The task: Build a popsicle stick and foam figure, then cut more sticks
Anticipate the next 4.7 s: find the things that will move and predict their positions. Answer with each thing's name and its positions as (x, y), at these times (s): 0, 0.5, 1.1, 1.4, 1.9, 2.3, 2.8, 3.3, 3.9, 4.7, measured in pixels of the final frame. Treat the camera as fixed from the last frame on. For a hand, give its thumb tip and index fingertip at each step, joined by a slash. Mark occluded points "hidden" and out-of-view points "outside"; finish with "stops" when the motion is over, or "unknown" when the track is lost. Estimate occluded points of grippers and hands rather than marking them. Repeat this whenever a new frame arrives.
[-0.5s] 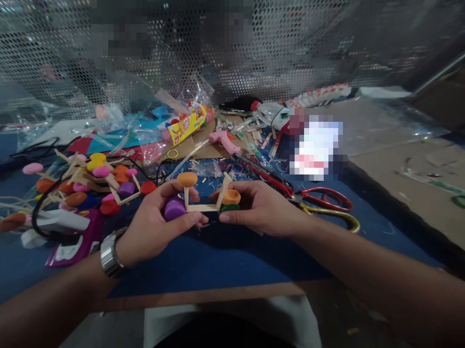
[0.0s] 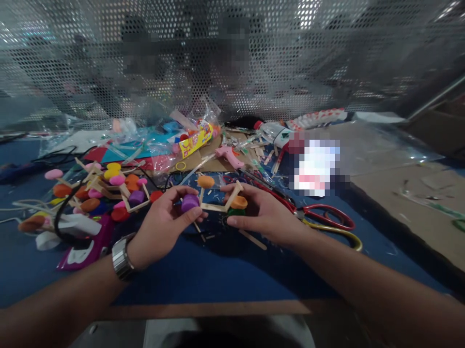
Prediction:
stick figure with orange foam seat and purple, orange and green caps: (214, 202) (210, 210) (179, 209) (180, 220) (177, 215) (148, 218) (128, 225) (133, 229) (128, 231) (88, 215)
left hand: (205, 205)/(197, 194) (207, 213)/(198, 198) (200, 217)/(186, 201) (209, 238)/(191, 214) (205, 250)/(207, 227) (221, 330)/(192, 315) outside/(195, 323) outside/(202, 320) outside/(206, 319) (223, 345)/(204, 322)
right hand: (225, 223)/(220, 192) (229, 206)/(226, 188) (201, 250)/(194, 201) (204, 236)/(193, 212) (197, 215)/(203, 195) (169, 218)/(181, 218) (152, 225)/(147, 226) (155, 228)/(150, 222) (165, 227)/(159, 215) (146, 204)/(151, 181)

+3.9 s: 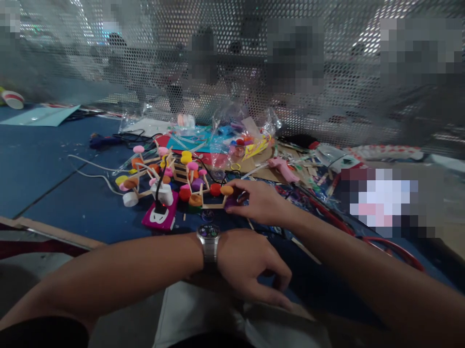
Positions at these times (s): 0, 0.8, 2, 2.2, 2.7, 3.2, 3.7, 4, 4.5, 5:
stick figure with orange foam seat and purple, orange and green caps: (211, 200) (217, 174) (141, 161) (143, 160) (143, 160) (143, 160) (138, 159) (138, 159) (141, 153) (136, 150)
left hand: (297, 321)/(272, 294) (294, 318)/(271, 295) (279, 302)/(269, 289) (283, 303)/(270, 287) (297, 277)/(265, 265) (298, 254)/(265, 254) (283, 264)/(257, 258) (282, 266)/(257, 260) stops
right hand: (227, 209)/(223, 197) (231, 182)/(232, 165) (161, 154)/(150, 149) (172, 150)/(164, 145) (253, 173)/(293, 180) (273, 191)/(268, 190) (153, 157)/(157, 148) (150, 163)/(156, 155) (150, 158)/(156, 152) (148, 152)/(149, 148)

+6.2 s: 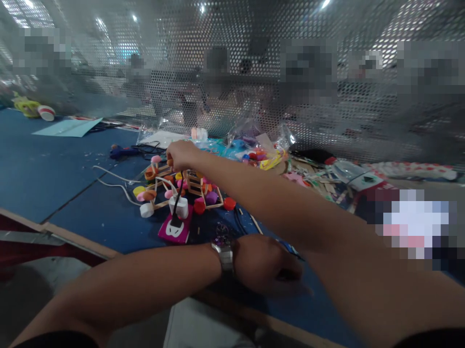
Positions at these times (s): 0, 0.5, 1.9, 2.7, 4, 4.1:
left hand: (307, 296)/(282, 285) (307, 295)/(284, 285) (337, 276)/(286, 268) (318, 265)/(285, 265) (308, 233)/(289, 251) (307, 232)/(291, 250)
right hand: (177, 170)/(170, 163) (177, 163)/(171, 152) (394, 224)/(373, 235) (311, 170)/(310, 165) (386, 187)/(356, 188) (398, 184)/(361, 197)

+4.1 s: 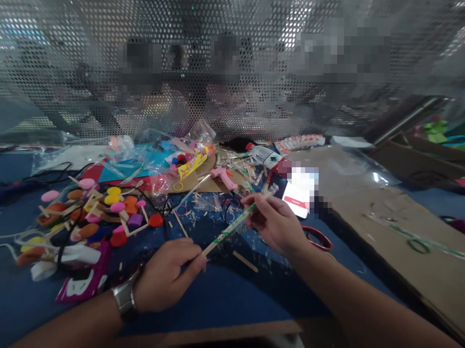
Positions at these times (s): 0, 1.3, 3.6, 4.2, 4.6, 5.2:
pair of wooden chopsticks: (235, 223) (224, 204) hidden (252, 257) (236, 262) (235, 275)
clear chopstick wrapper with green print: (237, 222) (221, 208) (52, 328) hidden hidden hidden
left hand: (206, 254)/(201, 274) (200, 237)/(196, 260) outside unknown
right hand: (255, 196)/(244, 205) (263, 319)/(257, 266) unknown

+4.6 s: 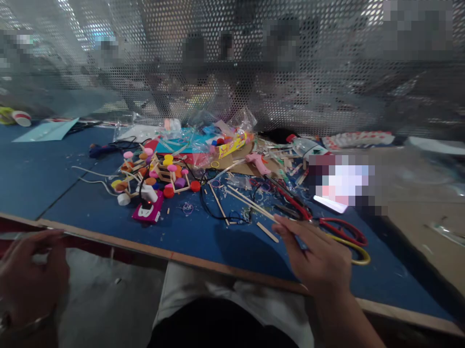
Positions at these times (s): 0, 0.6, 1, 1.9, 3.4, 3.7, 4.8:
pair of wooden chopsticks: (260, 211) (258, 220) (269, 222) (290, 224) (210, 197) (240, 225) (235, 173)
short thin wooden stick: (219, 204) (219, 204) (219, 204) (248, 195) hidden (251, 212) hidden
right hand: (279, 223)/(272, 217) (276, 241)/(265, 230) (291, 245)/(279, 236) (312, 246)/(300, 236) (272, 242)/(259, 233) (251, 222)/(248, 219) (242, 216)/(239, 210)

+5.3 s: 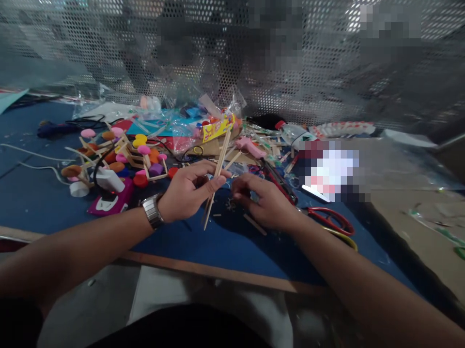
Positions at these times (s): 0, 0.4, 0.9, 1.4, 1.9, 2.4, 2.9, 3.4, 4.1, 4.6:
pair of wooden chopsticks: (217, 179) (213, 182) (217, 186) (225, 188) (230, 188) (235, 185) (234, 188) (234, 190) (233, 192) (241, 183)
short thin wooden stick: hidden (230, 161) (233, 166) (243, 176) hidden hidden hidden hidden hidden (227, 169)
left hand: (232, 177)/(231, 179) (228, 175)/(228, 179) (235, 180)/(231, 182) (243, 189)/(239, 183) (241, 195)/(231, 182) (245, 212)/(236, 210) (243, 221)/(235, 216) (245, 225)/(237, 220) (244, 231)/(235, 222) (244, 205)/(237, 210)
right hand: (233, 194)/(234, 198) (242, 182)/(244, 189) (242, 183)/(234, 176) (242, 193)/(236, 168) (234, 186)/(222, 176) (232, 178)/(221, 179) (224, 188)/(229, 145) (223, 187)/(247, 135) (224, 187)/(244, 142) (256, 163)/(271, 126)

